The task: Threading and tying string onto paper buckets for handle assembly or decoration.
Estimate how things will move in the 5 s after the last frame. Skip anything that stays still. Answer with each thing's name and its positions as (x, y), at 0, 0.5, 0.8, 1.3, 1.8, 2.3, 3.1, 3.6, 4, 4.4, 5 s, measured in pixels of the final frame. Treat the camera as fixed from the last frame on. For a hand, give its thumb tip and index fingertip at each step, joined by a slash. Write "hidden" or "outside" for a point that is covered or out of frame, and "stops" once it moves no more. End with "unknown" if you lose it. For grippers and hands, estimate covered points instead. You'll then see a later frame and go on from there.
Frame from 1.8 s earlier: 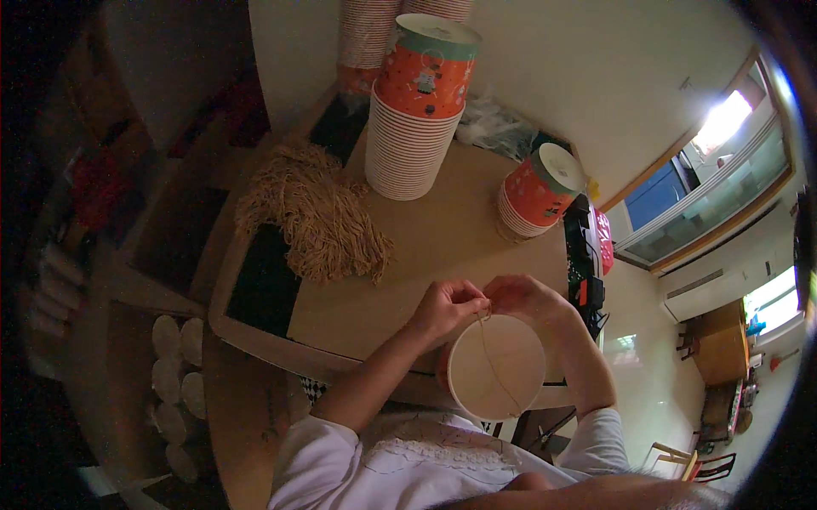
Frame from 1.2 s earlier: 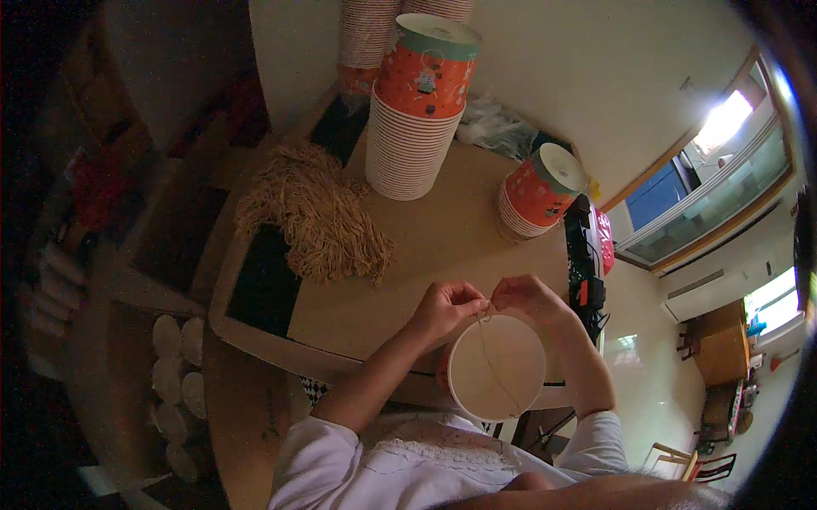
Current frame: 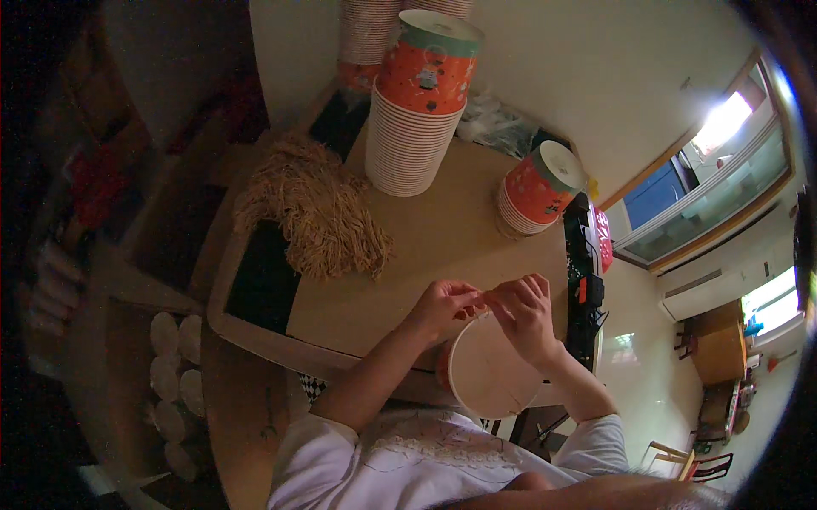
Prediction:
left hand: (479, 294)/(483, 298) (476, 296)/(482, 294) (482, 300)/(481, 302) (479, 300)/(479, 300) (482, 301)/(479, 301) (477, 299)/(475, 298) (463, 298)/(460, 291) (470, 299)/(471, 289) (473, 302)/(476, 293) (464, 300)/(465, 297) (464, 298)/(462, 296)

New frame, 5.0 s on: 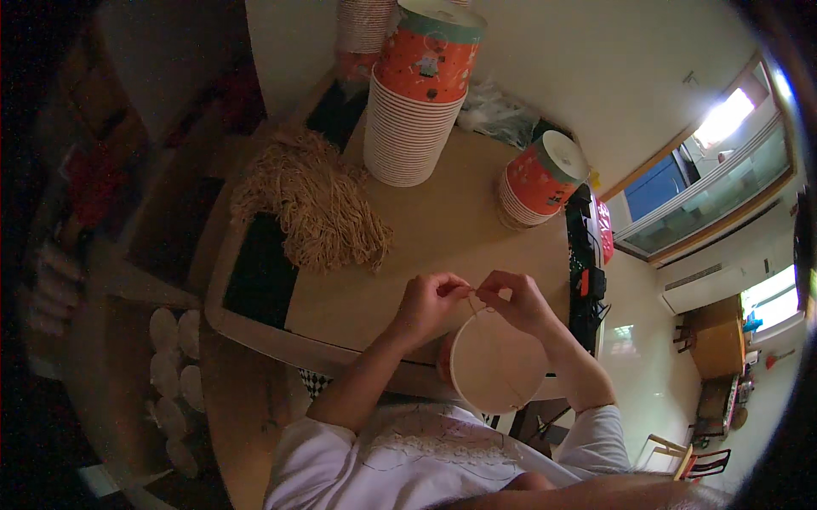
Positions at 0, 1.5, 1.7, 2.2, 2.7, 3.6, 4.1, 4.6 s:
orange paper bucket with green band: (497, 360) (494, 357) (487, 359) (487, 364) (477, 369) (479, 370) (471, 370) (464, 373)
piece of tan string: (477, 320) (467, 317) (464, 322) (478, 314) (474, 326) (480, 342) (469, 337) (471, 305)
left hand: (465, 291)/(464, 289) (454, 297)/(448, 298) (444, 300)/(438, 298) (477, 303)/(477, 301) (481, 305)/(477, 303) (470, 299)/(467, 299) (467, 298)/(464, 296) (457, 294)/(459, 293)
right hand: (482, 295)/(483, 294) (483, 299)/(483, 298) (490, 300)/(490, 301) (490, 309)/(488, 304) (480, 310)/(480, 302) (478, 313)/(478, 302) (483, 316)/(481, 308) (489, 319)/(487, 315)

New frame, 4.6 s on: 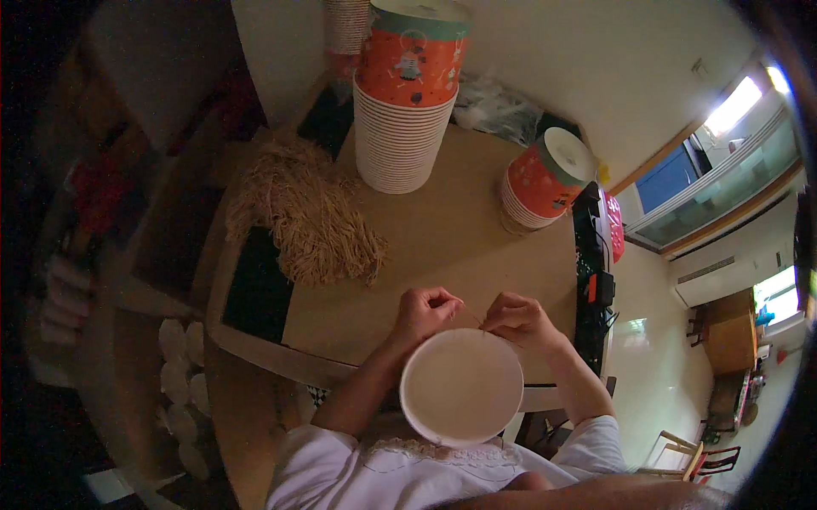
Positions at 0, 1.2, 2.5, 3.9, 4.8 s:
orange paper bucket with green band: (462, 386) (473, 391) (492, 332) (505, 341) (503, 347)
piece of tan string: (470, 317) (475, 336) (523, 320) (485, 284) (484, 288)
left hand: (457, 305)/(458, 304) (473, 325)/(474, 320) (413, 299)/(409, 296) (445, 332)/(448, 327) (466, 326)/(466, 306)
right hand: (488, 332)/(486, 330) (485, 336)/(484, 334) (535, 315)/(540, 314) (497, 263)/(494, 265) (504, 262)/(503, 265)

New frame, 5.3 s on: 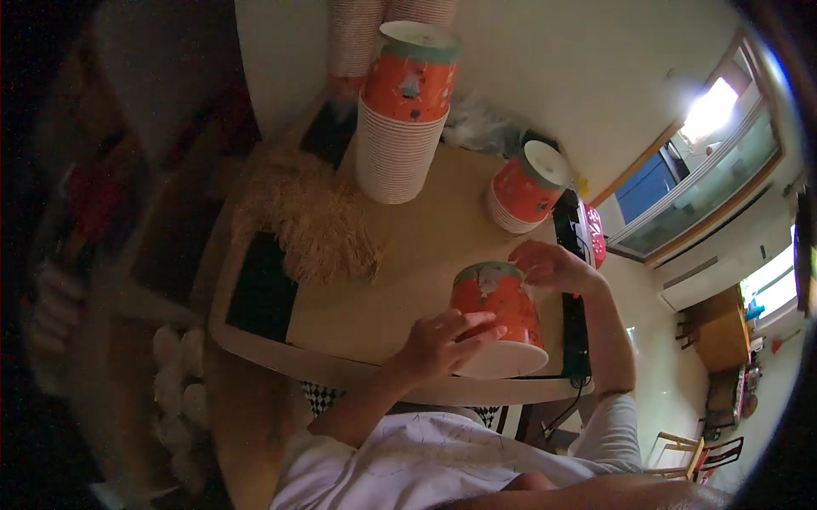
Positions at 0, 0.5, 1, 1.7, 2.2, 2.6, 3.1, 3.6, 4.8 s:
orange paper bucket with green band: (497, 319) (556, 220) (567, 159) (543, 169) (535, 176) (532, 179) (535, 175) (532, 178) (531, 185)
left hand: (474, 344)/(499, 329) (442, 307)/(444, 291) (437, 305)/(436, 299) stops
right hand: (527, 283)/(515, 263) (601, 224)/(597, 210) (604, 174)/(602, 160) (573, 173)/(570, 164) (562, 179)/(557, 169) (559, 181)/(554, 172) (563, 173)/(561, 166) (555, 175)/(550, 167) (453, 77)/(453, 51)

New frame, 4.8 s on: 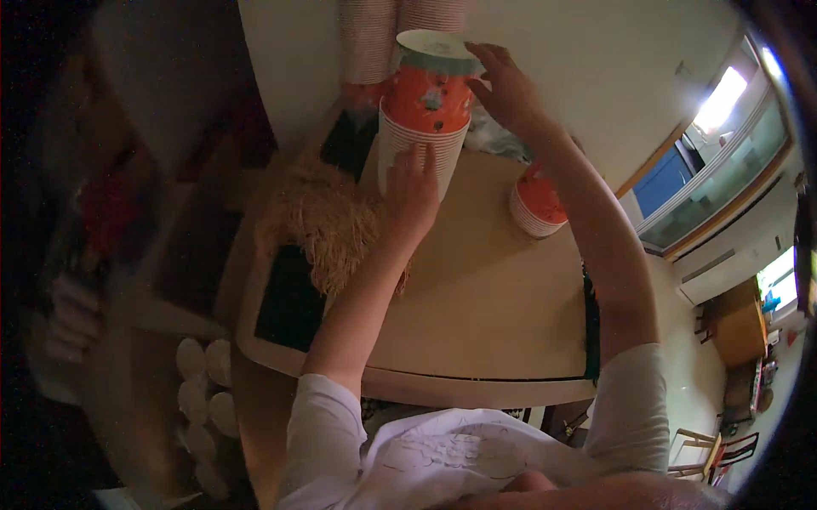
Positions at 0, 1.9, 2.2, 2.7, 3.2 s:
orange paper bucket with green band: (431, 83) (472, 296) (436, 307) (458, 336) (476, 331)
left hand: (426, 177)/(426, 148) (410, 263)/(412, 250) (397, 301)/(396, 291) (399, 306)/(400, 298) (434, 339)/(428, 321)
right hand: (471, 80)/(468, 54) (551, 283)/(543, 287) (506, 330)/(502, 328) (524, 337)/(523, 333) (521, 336)/(523, 332)

